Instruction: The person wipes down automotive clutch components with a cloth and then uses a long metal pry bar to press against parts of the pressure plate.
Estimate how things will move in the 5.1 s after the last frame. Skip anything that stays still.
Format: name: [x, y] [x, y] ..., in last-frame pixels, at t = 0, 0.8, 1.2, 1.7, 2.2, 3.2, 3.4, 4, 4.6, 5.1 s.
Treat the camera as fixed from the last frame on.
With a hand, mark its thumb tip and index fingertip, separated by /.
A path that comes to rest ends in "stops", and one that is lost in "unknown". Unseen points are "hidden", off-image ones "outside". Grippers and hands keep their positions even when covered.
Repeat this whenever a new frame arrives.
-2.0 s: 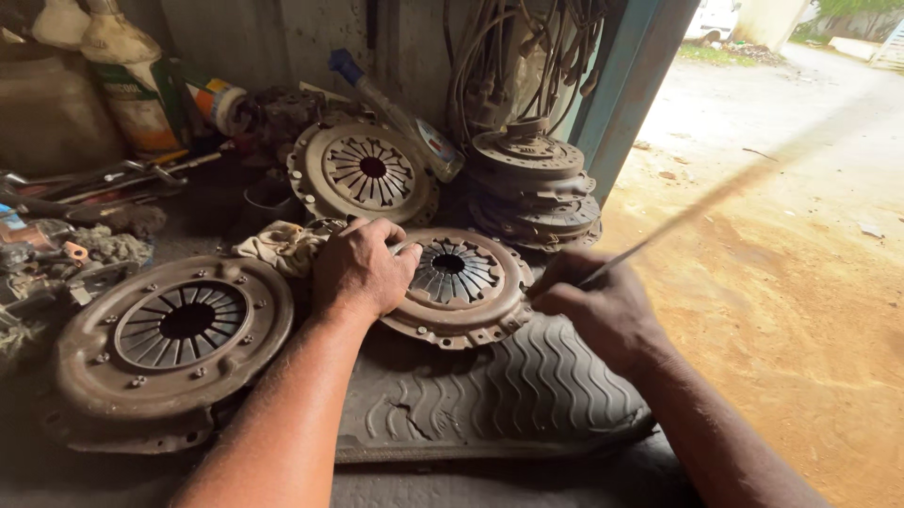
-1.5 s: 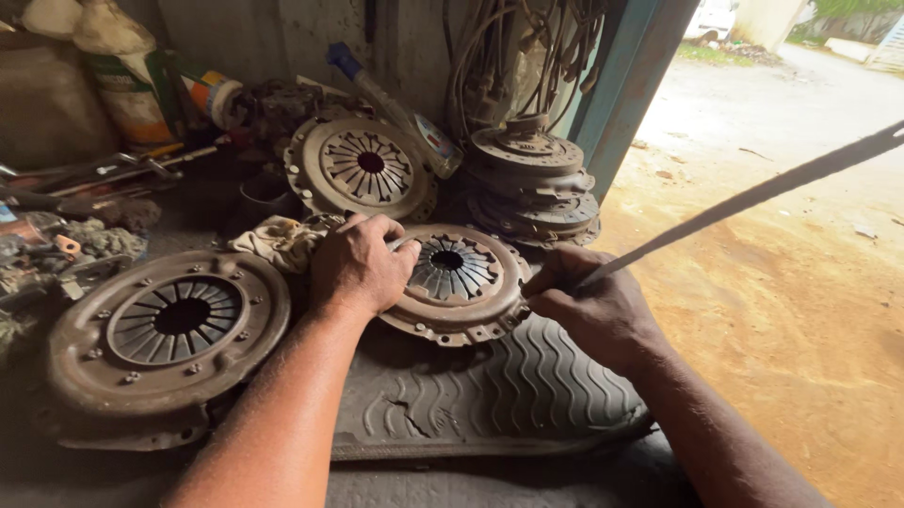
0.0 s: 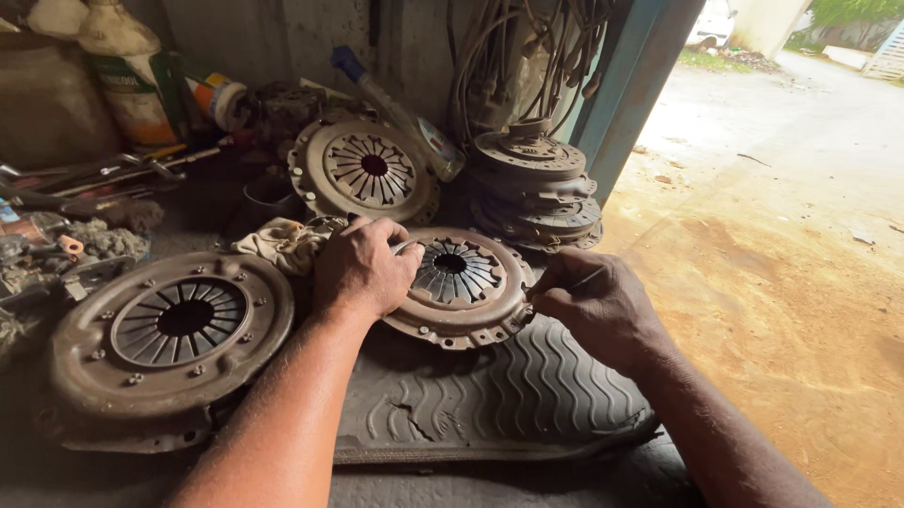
long flat metal bar: [664, 219] [719, 218] [614, 172] [517, 289] [589, 200] [572, 166] [581, 139] [566, 145] [565, 142] [594, 136]
right hand: [541, 297]/[546, 299] [541, 297]/[542, 291] [533, 292]/[529, 282] [531, 297]/[521, 291] [526, 303]/[526, 292] [526, 291]/[522, 276] [520, 304]/[529, 295] [522, 302]/[520, 288] [530, 294]/[532, 279] [528, 290]/[525, 275]

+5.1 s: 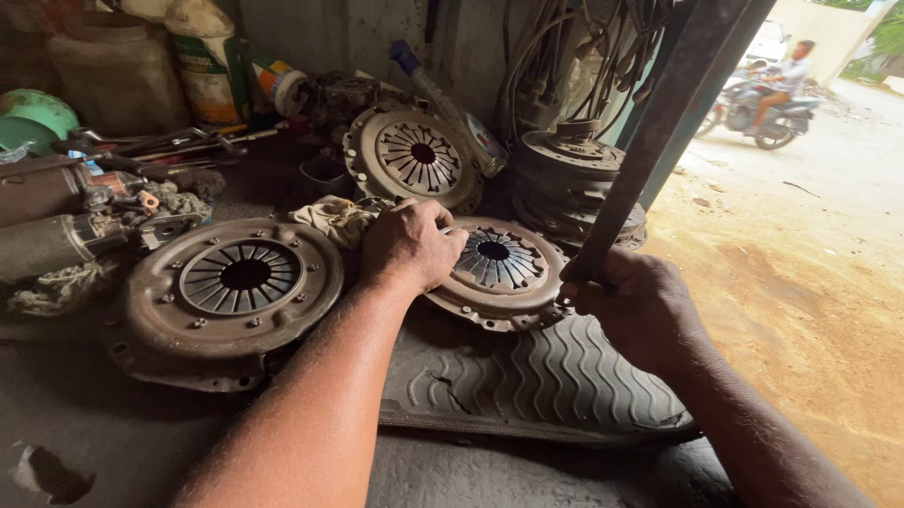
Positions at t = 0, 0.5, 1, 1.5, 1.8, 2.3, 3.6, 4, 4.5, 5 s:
long flat metal bar: [650, 141] [640, 161] [635, 171] [634, 173] [633, 169] [784, 173] [754, 194] [772, 204] [747, 192] [747, 186]
left hand: [465, 234]/[444, 225] [461, 234]/[444, 227] [466, 234]/[448, 230] [465, 235]/[448, 230] [480, 237]/[459, 219] [507, 263]/[494, 250] [460, 218]/[446, 208] [467, 226]/[455, 213] stops
right hand: [568, 287]/[565, 273] [570, 290]/[569, 277] [570, 286]/[569, 274] [573, 286]/[571, 275] [570, 288]/[569, 274] [621, 258]/[622, 252] [590, 272]/[597, 267] [586, 281]/[597, 269] [580, 280]/[590, 275] [588, 272]/[595, 275]

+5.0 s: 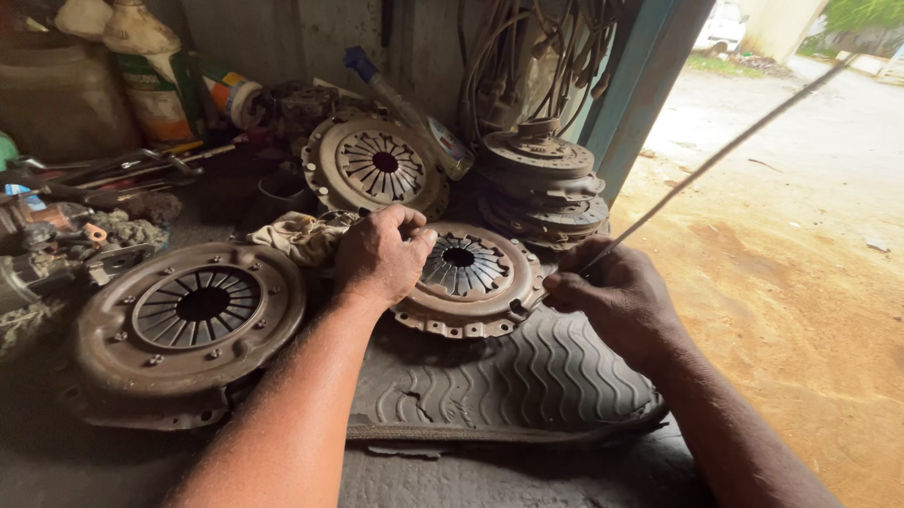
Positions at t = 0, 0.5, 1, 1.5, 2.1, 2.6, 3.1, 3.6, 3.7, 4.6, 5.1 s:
long flat metal bar: [699, 172] [710, 171] [713, 197] [693, 184] [686, 179] [699, 194] [703, 184] [697, 197] [703, 198] [719, 208] [714, 223]
right hand: [553, 268]/[561, 270] [555, 294]/[551, 281] [534, 264]/[542, 268] [526, 270]/[537, 274] [520, 273]/[531, 275] [527, 278]/[535, 280] [515, 287]/[523, 287] [528, 269]/[536, 269] [530, 273]/[539, 275] [538, 267]/[544, 264] [532, 272]/[544, 266]

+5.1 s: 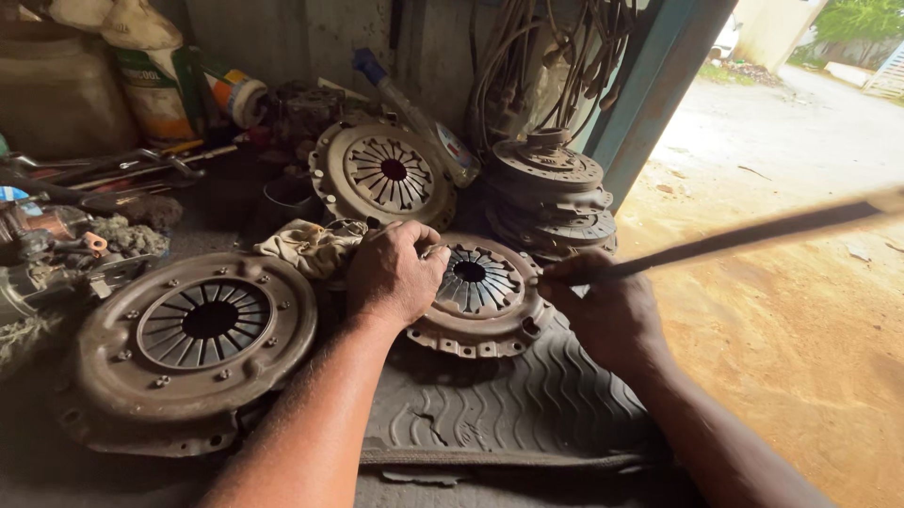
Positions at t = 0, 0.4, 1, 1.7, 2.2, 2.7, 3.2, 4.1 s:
long flat metal bar: [727, 241] [725, 245] [706, 233] [690, 218] [687, 212] [673, 225] [675, 231] [677, 205]
right hand: [541, 285]/[553, 280] [538, 291]/[554, 284] [528, 294]/[538, 296] [528, 287]/[537, 294] [521, 298]/[525, 304] [541, 282]/[543, 289] [543, 281]/[540, 285] [535, 282]/[540, 288]

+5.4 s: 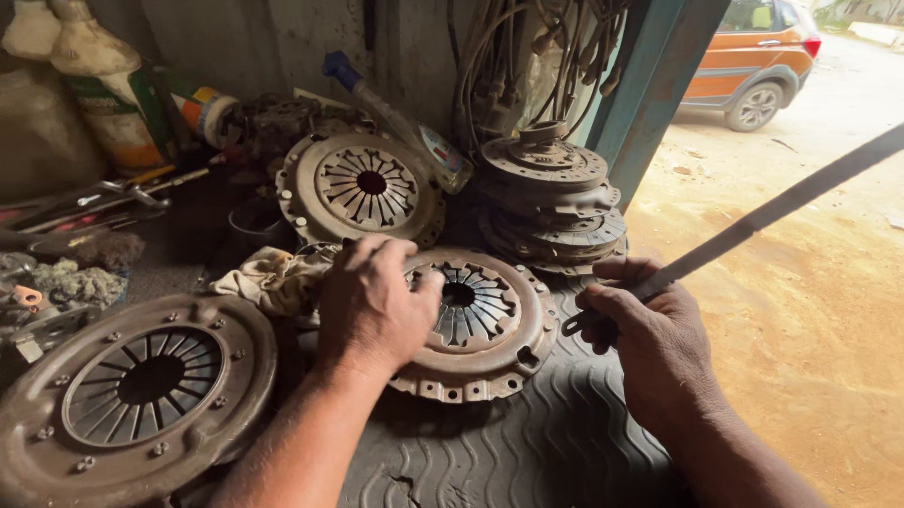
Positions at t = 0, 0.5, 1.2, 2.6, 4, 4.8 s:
long flat metal bar: [749, 226] [628, 224] [594, 223] [757, 191] [719, 208] [730, 211]
left hand: [434, 275]/[404, 250] [438, 305]/[380, 275] [416, 291]/[353, 271] [434, 292]/[389, 262] [437, 283]/[398, 264] [436, 283]/[398, 264]
right hand: [597, 290]/[596, 273] [575, 309]/[551, 294] [590, 323]/[562, 300] [609, 288]/[569, 304] [579, 284]/[573, 287] [578, 287]/[572, 279]

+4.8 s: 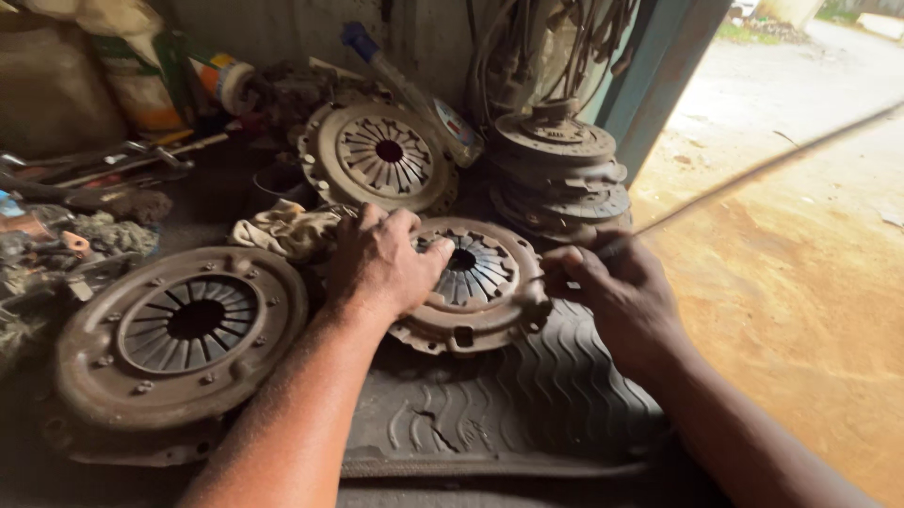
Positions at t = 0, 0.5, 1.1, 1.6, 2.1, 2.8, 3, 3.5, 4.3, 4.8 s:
long flat metal bar: [720, 190] [726, 196] [721, 233] [702, 254] [738, 262] [753, 237] [717, 221] [759, 196] [749, 175] [735, 220]
right hand: [579, 255]/[574, 249] [569, 253]/[568, 243] [552, 278]/[548, 267] [549, 270]/[550, 260] [549, 283]/[551, 271] [548, 282]/[549, 273] [548, 272]/[550, 261] [548, 282]/[553, 272] [560, 260]/[559, 244] [557, 268]/[557, 263]

